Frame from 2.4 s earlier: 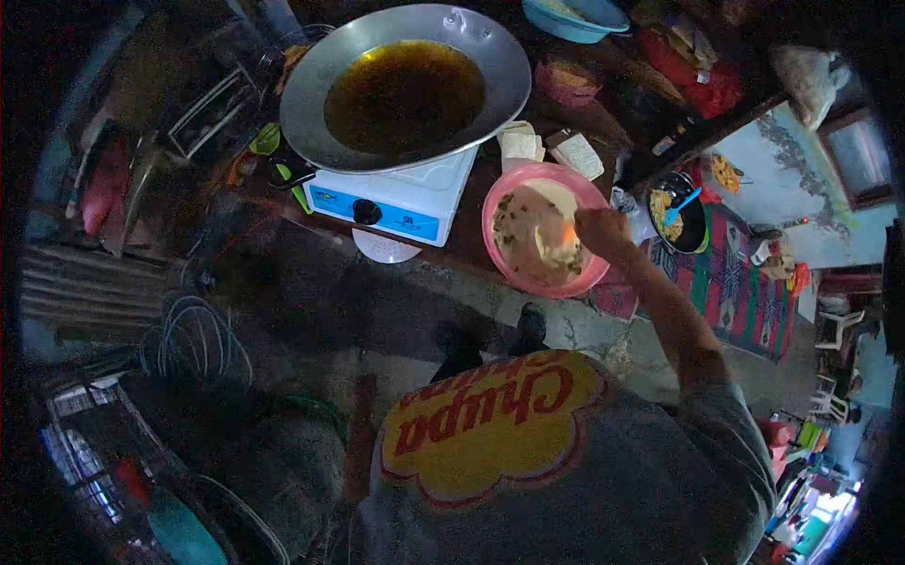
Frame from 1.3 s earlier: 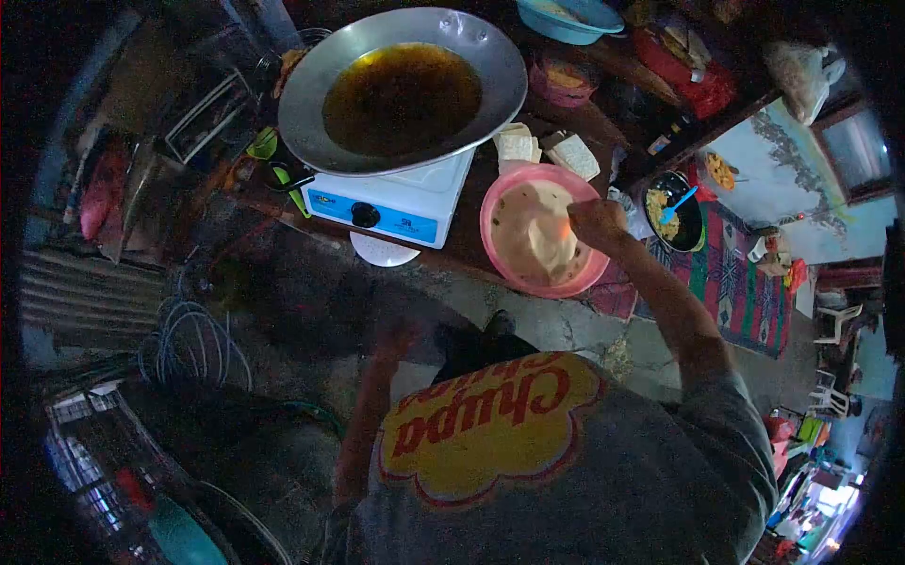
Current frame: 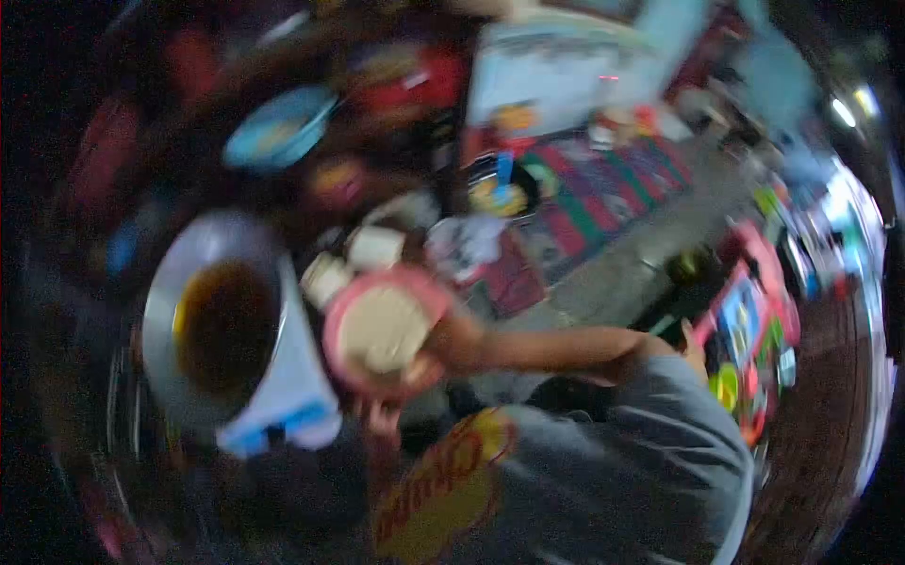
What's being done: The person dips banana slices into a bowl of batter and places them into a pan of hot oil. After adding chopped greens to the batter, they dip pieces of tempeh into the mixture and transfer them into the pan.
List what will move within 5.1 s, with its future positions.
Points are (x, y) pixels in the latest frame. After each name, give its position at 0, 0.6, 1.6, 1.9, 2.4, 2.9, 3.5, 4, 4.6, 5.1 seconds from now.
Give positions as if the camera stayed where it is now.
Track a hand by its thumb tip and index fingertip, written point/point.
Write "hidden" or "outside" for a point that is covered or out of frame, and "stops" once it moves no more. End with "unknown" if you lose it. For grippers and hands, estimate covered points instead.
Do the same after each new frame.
orange plastic spoon: (416, 367) (376, 327) (395, 299) (378, 289) (425, 345) (401, 289) (392, 311) (403, 346) stops
left hand: (379, 395)/(382, 387) (364, 390)/(360, 380) (379, 394)/(380, 389) (379, 396)/(374, 391) (368, 392)/(365, 389) (371, 395)/(370, 388) (377, 396)/(382, 394) (401, 412)/(412, 412) (555, 347)/(552, 347) (595, 329)/(590, 330)
right hand: (442, 355)/(438, 344) (403, 322)/(406, 326) (411, 306)/(401, 301) (396, 297)/(386, 292) (432, 332)/(421, 329) (423, 302)/(414, 295) (409, 320)/(397, 314) (428, 378)/(410, 354) (709, 344)/(723, 336) (711, 351)/(721, 345)

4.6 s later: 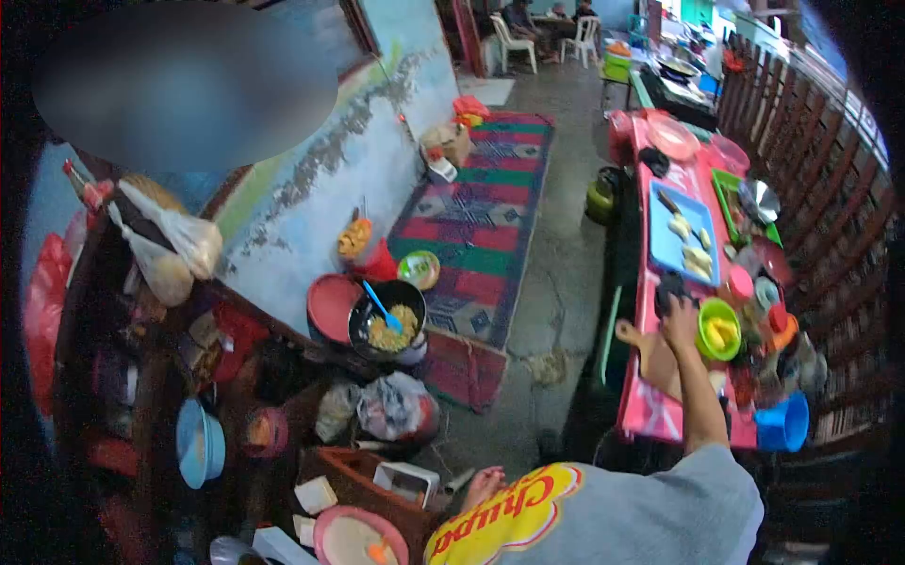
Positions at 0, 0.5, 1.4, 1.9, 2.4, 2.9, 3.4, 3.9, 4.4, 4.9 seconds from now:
pink batter bowl: (359, 541) (359, 541) (359, 541) (359, 541) (359, 541) (359, 541) (353, 559) stops
orange plastic spoon: (380, 552) (380, 552) (380, 552) (380, 552) (380, 552) (373, 549) (344, 534) (360, 546) (340, 558) (356, 556)
tempeh slice: (315, 494) (315, 494) (315, 494) (315, 494) (286, 501) (350, 558) (350, 558) (347, 563) outside outside
left hand: (494, 474)/(497, 470) (517, 435)/(517, 434) outside outside outside outside outside outside outside outside
right hand: (660, 323)/(669, 299) (675, 307)/(680, 288) (376, 454)/(371, 445) (317, 494)/(311, 474) (289, 497)/(281, 489) (375, 546)/(374, 541) (355, 529)/(353, 520) (363, 545)/(362, 542) (349, 552)/(344, 545) (357, 552)/(359, 547)

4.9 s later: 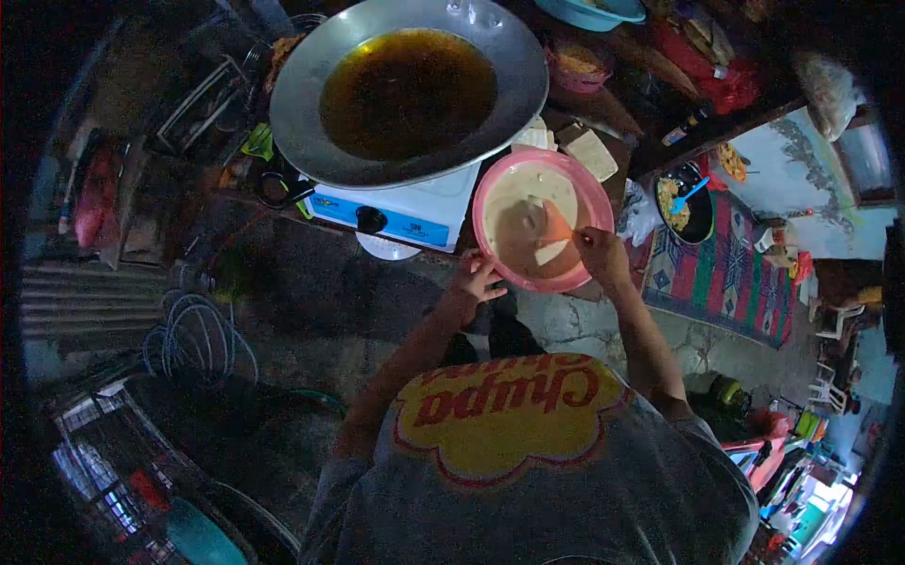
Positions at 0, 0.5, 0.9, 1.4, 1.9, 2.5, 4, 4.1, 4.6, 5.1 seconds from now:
pink batter bowl: (543, 220) (544, 220) (543, 221) (543, 222) (548, 229) (524, 256) (503, 255) (508, 253) (513, 250) (506, 258)
orange plastic spoon: (557, 227) (533, 223) (530, 229) (537, 237) (544, 245) (541, 251) (525, 247) stops
tempeh slice: (526, 222) (504, 220) (505, 219) (506, 221) (512, 246) (502, 271) (406, 115) stops
tempeh slice: (590, 155) (590, 155) (590, 155) (590, 155) (590, 155) (590, 155) (590, 155) (590, 155) (588, 156) (538, 218)
left hand: (491, 259)/(490, 253) (494, 259)/(488, 254) (493, 261)/(488, 256) (500, 265)/(493, 250) (507, 276)/(502, 258) (477, 323)/(473, 310) (449, 333)/(446, 317) (457, 327)/(447, 314) (460, 331)/(453, 318) (458, 327)/(456, 314)
right hand: (577, 236)/(576, 234) (551, 240)/(555, 233) (552, 245)/(554, 242) (560, 251)/(560, 247) (567, 257)/(565, 250) (575, 258)/(569, 254) (586, 242)/(579, 221) (597, 176)/(593, 161) (585, 162)/(607, 137) (564, 209)/(552, 178)

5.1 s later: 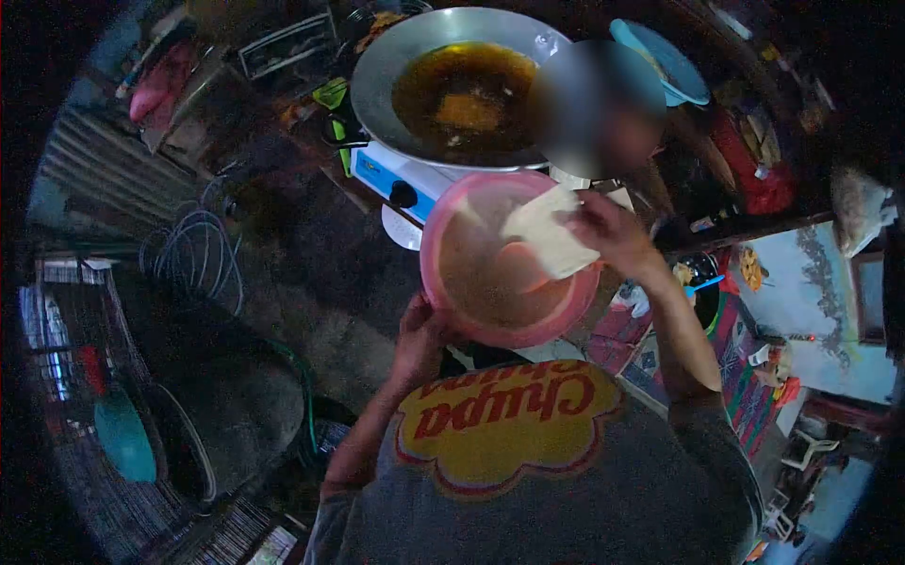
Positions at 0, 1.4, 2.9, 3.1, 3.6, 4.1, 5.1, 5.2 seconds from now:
pink batter bowl: (511, 258) (491, 262) (492, 261) (494, 260) (496, 257) stops
orange plastic spoon: (526, 267) (526, 237) (523, 256) (511, 271) (576, 222) (550, 111) (533, 271) (533, 271)
tempeh slice: (550, 232) hidden (481, 264) (472, 280) (510, 209) (520, 120) (501, 112) (501, 112)
right hand: (575, 231)/(573, 204) (569, 269)/(561, 244) (545, 268)/(542, 264) (533, 283)/(534, 271) (591, 225)/(586, 221) (577, 116)/(579, 112) (614, 216)/(633, 204) (612, 217)/(634, 206)

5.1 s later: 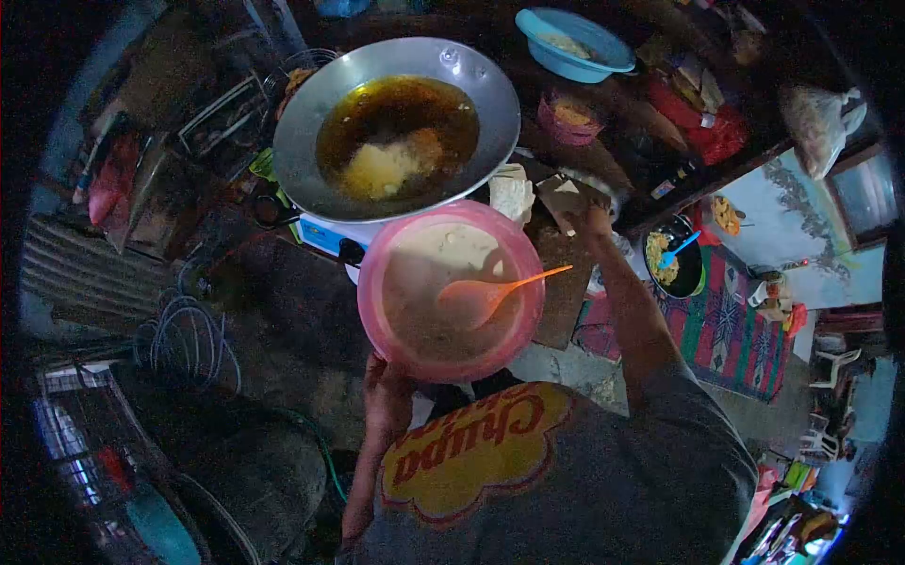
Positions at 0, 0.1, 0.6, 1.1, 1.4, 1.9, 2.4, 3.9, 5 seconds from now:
pink batter bowl: (451, 291) (451, 290) (450, 295) (450, 296) (449, 297) (451, 292) (450, 291) (429, 299) (427, 299)
orange plastic spoon: (486, 295) (486, 295) (486, 295) (486, 295) (486, 295) (486, 295) (486, 295) (461, 242) (474, 265)
tempeh slice: (564, 208) (564, 208) (565, 212) (566, 225) (566, 229) (562, 229) (560, 239) hidden hidden
right hand: (566, 211)/(583, 193) (564, 212)/(584, 194) (570, 218)/(581, 203) (587, 235)/(577, 222) (592, 227)/(582, 218) (563, 248)/(567, 238) (563, 264)/(567, 259) (497, 243)/(491, 228) (518, 267)/(510, 247)

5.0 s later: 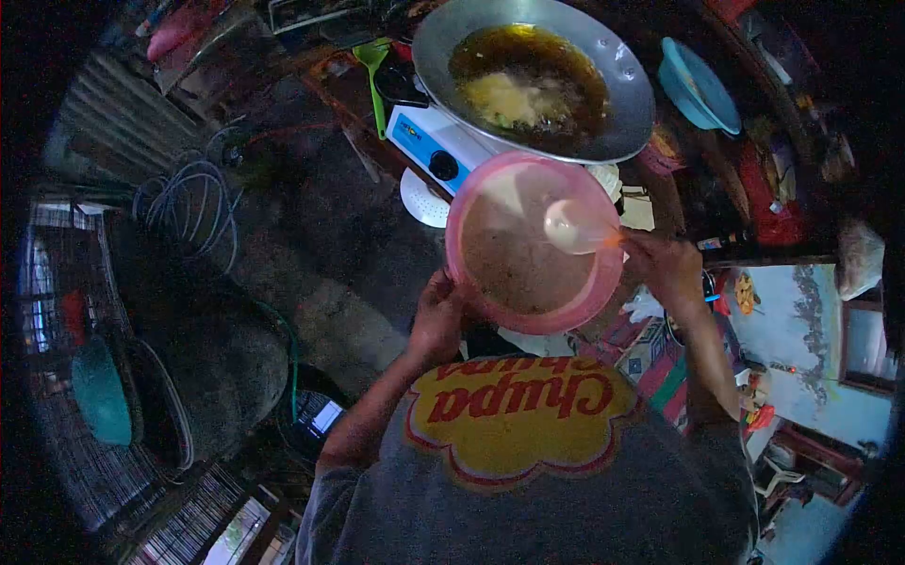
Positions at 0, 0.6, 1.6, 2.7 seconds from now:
orange plastic spoon: (584, 230) (541, 236) (541, 239) (578, 56)
tempeh slice: hidden (503, 239) (506, 252) (542, 56)
right hand: (630, 249)/(628, 230) (571, 248)/(575, 241) (571, 258)/(571, 250) (587, 65)/(593, 62)

